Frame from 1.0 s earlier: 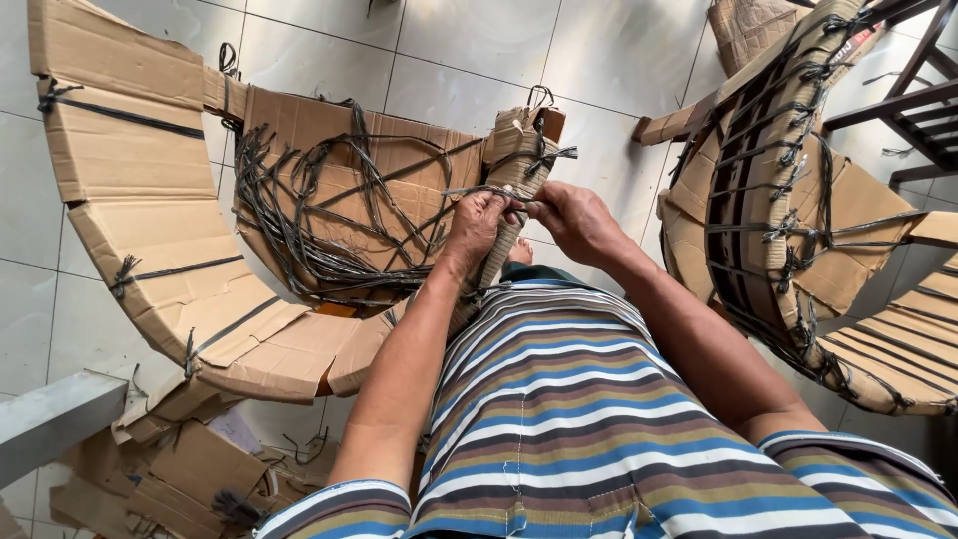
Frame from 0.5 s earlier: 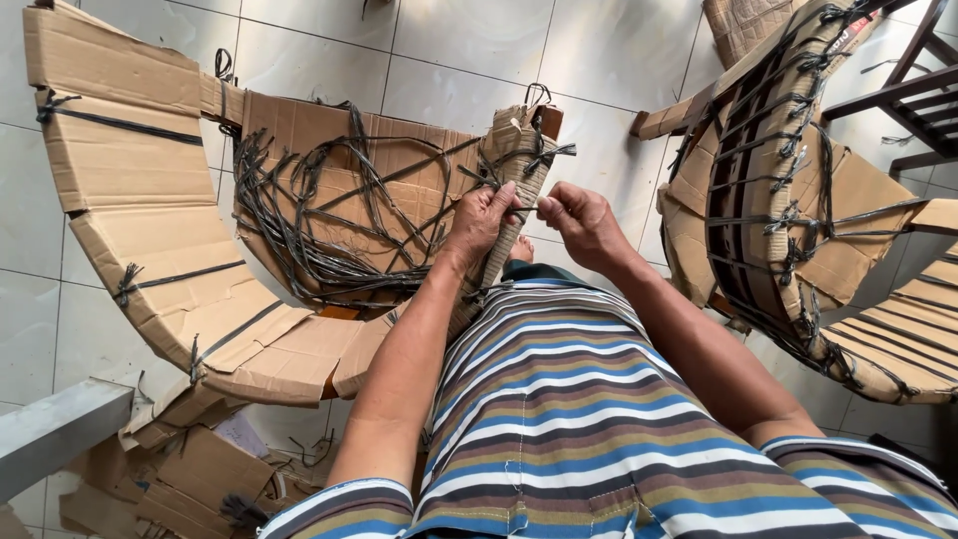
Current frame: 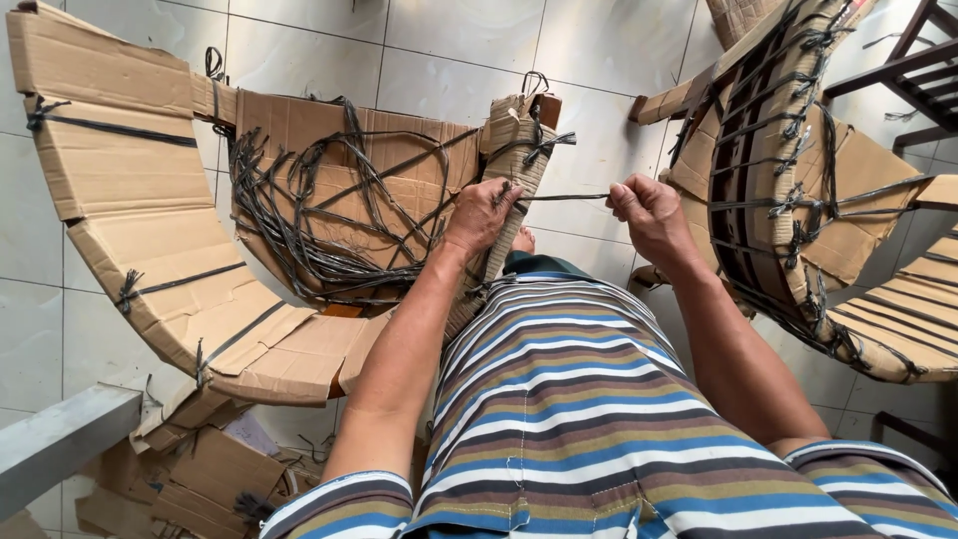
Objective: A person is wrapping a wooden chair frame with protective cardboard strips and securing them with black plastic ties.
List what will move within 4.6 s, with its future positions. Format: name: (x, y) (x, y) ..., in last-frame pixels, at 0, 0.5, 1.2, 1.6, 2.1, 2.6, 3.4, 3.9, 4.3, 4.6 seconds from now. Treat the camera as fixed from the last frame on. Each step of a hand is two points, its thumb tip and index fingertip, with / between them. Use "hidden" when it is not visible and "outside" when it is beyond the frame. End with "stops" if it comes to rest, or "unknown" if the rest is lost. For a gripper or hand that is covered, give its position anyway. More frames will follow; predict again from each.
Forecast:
black plastic tie: (527, 198) (518, 193) (506, 197) (506, 212) (515, 213) (500, 208) (510, 213) (527, 214) (513, 189) (512, 191)
left hand: (518, 187)/(512, 203) (518, 183)/(516, 197) (510, 170)/(508, 196) (503, 156)/(501, 163) (510, 221)/(504, 217) (464, 204)/(466, 207) (483, 222)/(476, 232) (526, 208)/(521, 198) (525, 206)/(523, 207) (520, 201)/(518, 211)
right hand: (612, 185)/(612, 207) (519, 212)/(518, 182) (516, 207)/(513, 204) (508, 216)/(512, 221) (507, 209)/(510, 216) (513, 206)/(511, 217) (549, 218)/(548, 227) (585, 223)/(587, 232) (529, 157)/(514, 134) (524, 194)/(517, 192)

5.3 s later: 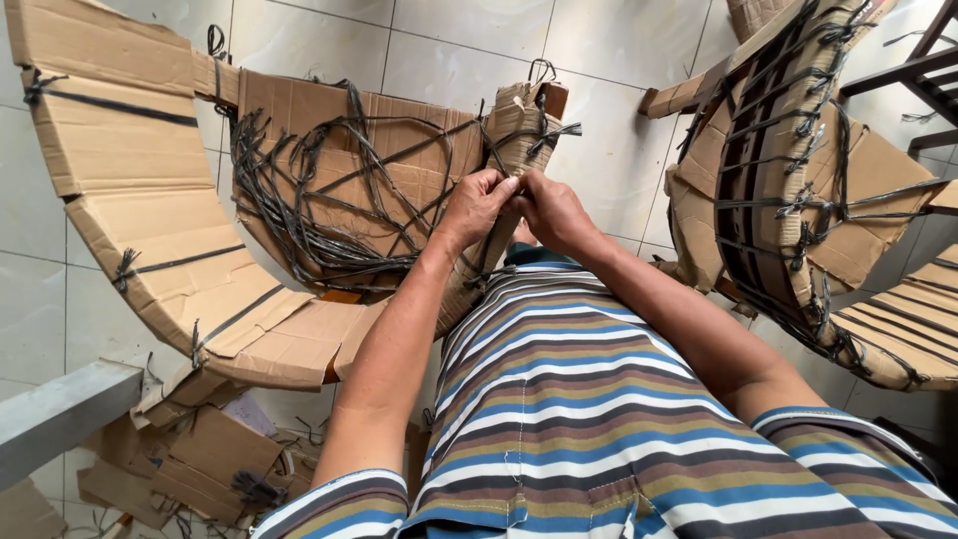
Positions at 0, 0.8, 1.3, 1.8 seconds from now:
black plastic tie: (513, 180) (510, 192) stops
left hand: (517, 181)/(513, 197) (505, 203)/(505, 157) (503, 203)/(510, 196) (517, 211)/(510, 201)
right hand: (516, 202)/(517, 190) (512, 194)/(517, 199) (509, 205)/(501, 208) (510, 201)/(508, 208)

